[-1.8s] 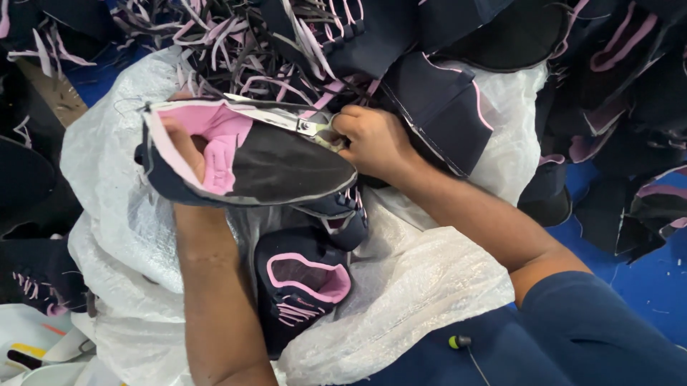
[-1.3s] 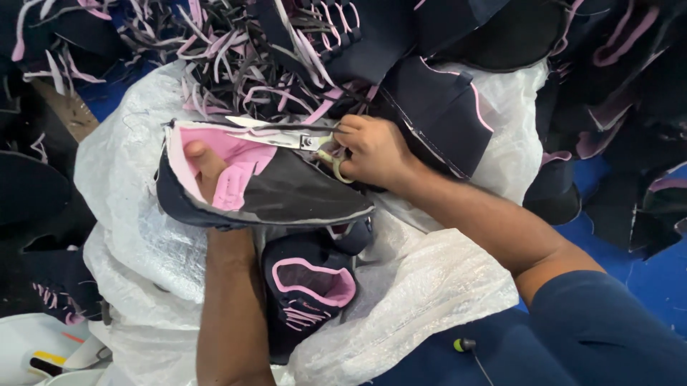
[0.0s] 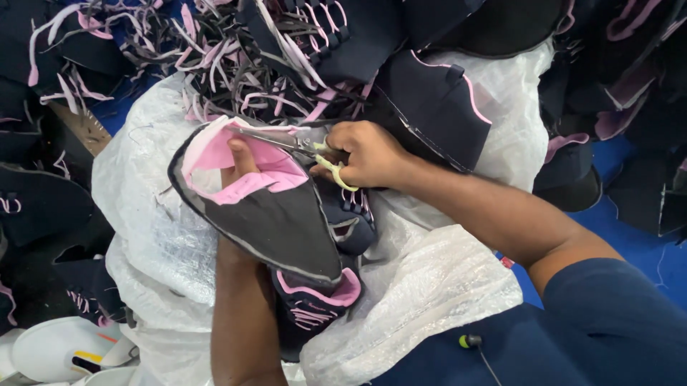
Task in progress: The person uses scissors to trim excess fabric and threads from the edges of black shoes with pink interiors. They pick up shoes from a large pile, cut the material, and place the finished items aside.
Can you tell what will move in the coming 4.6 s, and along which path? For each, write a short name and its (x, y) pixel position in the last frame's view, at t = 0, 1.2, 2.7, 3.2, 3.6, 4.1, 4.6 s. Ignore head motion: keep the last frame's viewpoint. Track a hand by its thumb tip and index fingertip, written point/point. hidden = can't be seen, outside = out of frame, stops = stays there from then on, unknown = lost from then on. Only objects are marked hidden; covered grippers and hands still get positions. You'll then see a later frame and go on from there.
black shoe upper with pink lining: (258, 198) (264, 206) (216, 198) (156, 188) (209, 183) (169, 169) (183, 162)
left hand: (243, 143)/(251, 133) (234, 150)/(260, 146) (219, 142)/(235, 116) (202, 156)/(179, 138) (227, 149)/(235, 135) (223, 160)/(208, 142) (244, 144)/(263, 151)
right hand: (316, 177)/(340, 161) (320, 186)/(330, 159) (314, 194)/(331, 163) (312, 175)/(331, 149) (317, 169)/(335, 145) (313, 179)/(335, 157) (317, 170)/(339, 158)

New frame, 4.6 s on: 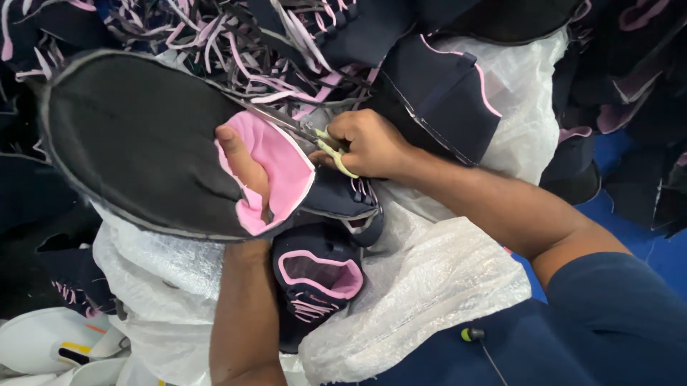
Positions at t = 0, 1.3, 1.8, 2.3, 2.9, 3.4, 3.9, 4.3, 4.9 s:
scissors with pale yellow handles: (311, 135) (310, 118) (294, 133) (305, 133) (306, 134) (299, 130) (305, 121) (306, 114) (311, 119)
black shoe upper with pink lining: (177, 150) (120, 83) (76, 166) hidden hidden hidden hidden hidden hidden
black shoe upper with pink lining: (81, 271) (81, 271) hidden hidden (100, 267) outside (185, 95) (203, 84) (147, 70)
left hand: (242, 133)/(261, 140) (187, 127)/(130, 134) (95, 191)/(81, 192) (448, 242)/(469, 185) (127, 248)/(79, 277) (26, 280)/(27, 294) (148, 133)/(155, 115) (177, 113)/(178, 100) (172, 133)/(159, 124)
right hand: (316, 161)/(340, 149) (310, 152)/(332, 142) (309, 159)/(335, 147) (324, 161)/(326, 140) (314, 160)/(331, 144) (309, 156)/(335, 141) (309, 148)/(335, 134) stops

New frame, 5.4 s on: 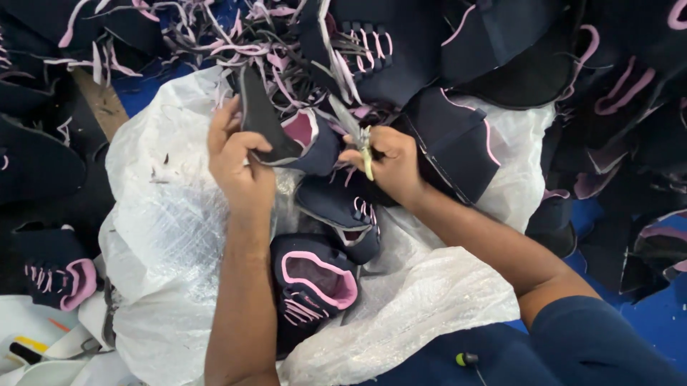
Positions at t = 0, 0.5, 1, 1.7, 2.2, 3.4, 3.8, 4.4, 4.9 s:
scissors with pale yellow handles: (359, 135) (342, 137) (341, 137) (358, 58) (365, 99) (370, 124) (350, 148) (368, 123) (336, 129)
black shoe upper with pink lining: (281, 127) (292, 116) (265, 94) (355, 130) (355, 160) (284, 136) (275, 144) (295, 149) (253, 134)
left hand: (262, 137)/(266, 143) (274, 129)/(275, 117) (276, 135)/(267, 114) (300, 138)/(268, 88) (292, 137)/(280, 117) (243, 120)/(237, 97) (219, 127)/(223, 98) (274, 124)/(295, 87) (232, 125)/(218, 93)
right hand: (342, 157)/(353, 141) (336, 165)/(352, 152) (335, 165)/(360, 154) (354, 159)/(353, 153) (355, 150)/(352, 144) (348, 166)/(343, 135) (345, 201)/(332, 162) (343, 158)/(351, 147) (347, 154)/(360, 127)

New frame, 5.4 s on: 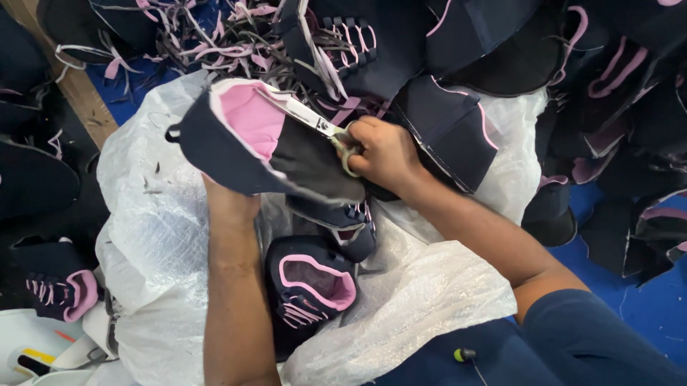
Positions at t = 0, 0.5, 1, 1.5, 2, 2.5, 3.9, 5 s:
scissors with pale yellow handles: (327, 129) (327, 136) (330, 143) (328, 143) (327, 150) (326, 158) (327, 159) (324, 149)
black shoe upper with pink lining: (263, 145) (276, 166) (275, 161) (271, 164) (270, 162) (290, 192) (303, 198) (206, 179)
left hand: (233, 129)/(234, 90) (247, 112)/(269, 103) (261, 162)/(259, 106) (229, 135)/(271, 132) (204, 135)/(201, 119) (271, 163)/(255, 142) (251, 143)/(237, 121) (210, 140)/(212, 120)
right hand: (343, 153)/(352, 143) (333, 166)/(349, 150) (336, 169)/(338, 160) (329, 171)/(343, 165) (333, 175)/(336, 155) (334, 183)/(349, 165) (333, 187)/(354, 171) (323, 181)/(347, 157)

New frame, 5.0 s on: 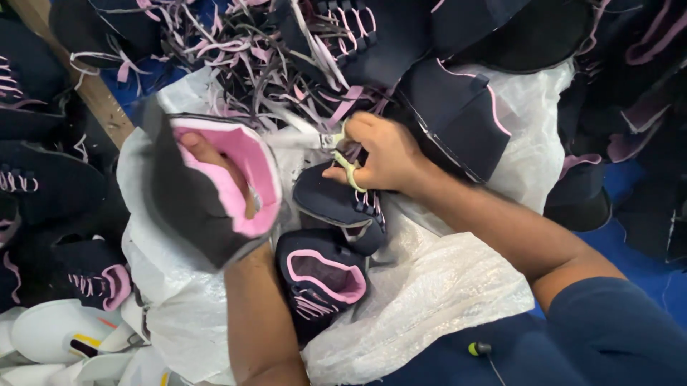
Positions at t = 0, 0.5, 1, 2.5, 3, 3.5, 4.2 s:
scissors with pale yellow handles: (327, 140) (325, 139) (323, 137) hidden (343, 158) (328, 129) (304, 84)
black shoe upper with pink lining: (209, 182) (279, 149) (205, 129) (316, 157) (262, 137) (335, 136) (367, 148)
left hand: (208, 144)/(209, 122) (208, 133)/(226, 115) (212, 125)/(206, 107) (241, 123)/(230, 105) (249, 157)/(173, 103) (287, 143)/(272, 108) (289, 147)/(299, 123)
right hand: (329, 174)/(352, 147) (346, 164)/(343, 143) (334, 160)/(354, 151) (339, 157)/(330, 132) (334, 177)/(344, 173) (333, 162)/(319, 134) (337, 153)/(341, 150)

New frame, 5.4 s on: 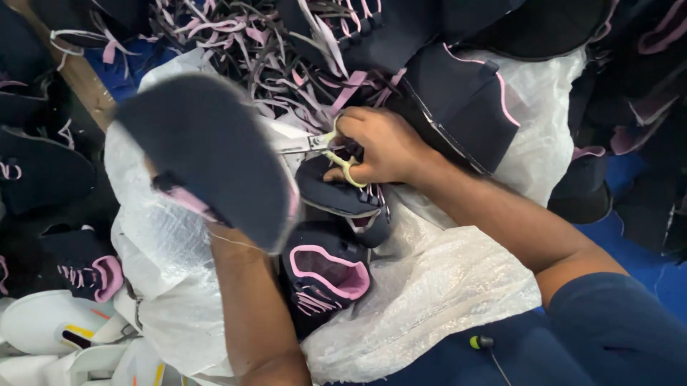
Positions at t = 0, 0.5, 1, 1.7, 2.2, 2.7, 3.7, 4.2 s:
scissors with pale yellow handles: (318, 143) (321, 131) (318, 131) (322, 124) stops
black shoe upper with pink lining: (213, 161) (227, 108) (220, 106) (242, 103) (245, 110) stops
left hand: (271, 176)/(256, 163) (244, 163)/(222, 150) (234, 136)/(204, 122) (271, 138)/(228, 121) (258, 147)/(222, 125) (256, 153)/(224, 117) (256, 149)/(228, 126) (243, 138)/(240, 109)
right hand: (332, 182)/(344, 138) (333, 153)/(351, 132) (344, 156)/(350, 136) (339, 147)/(356, 127) (342, 151)/(355, 120) (331, 157)/(353, 139) (332, 148)/(359, 126) (333, 157)/(352, 138)

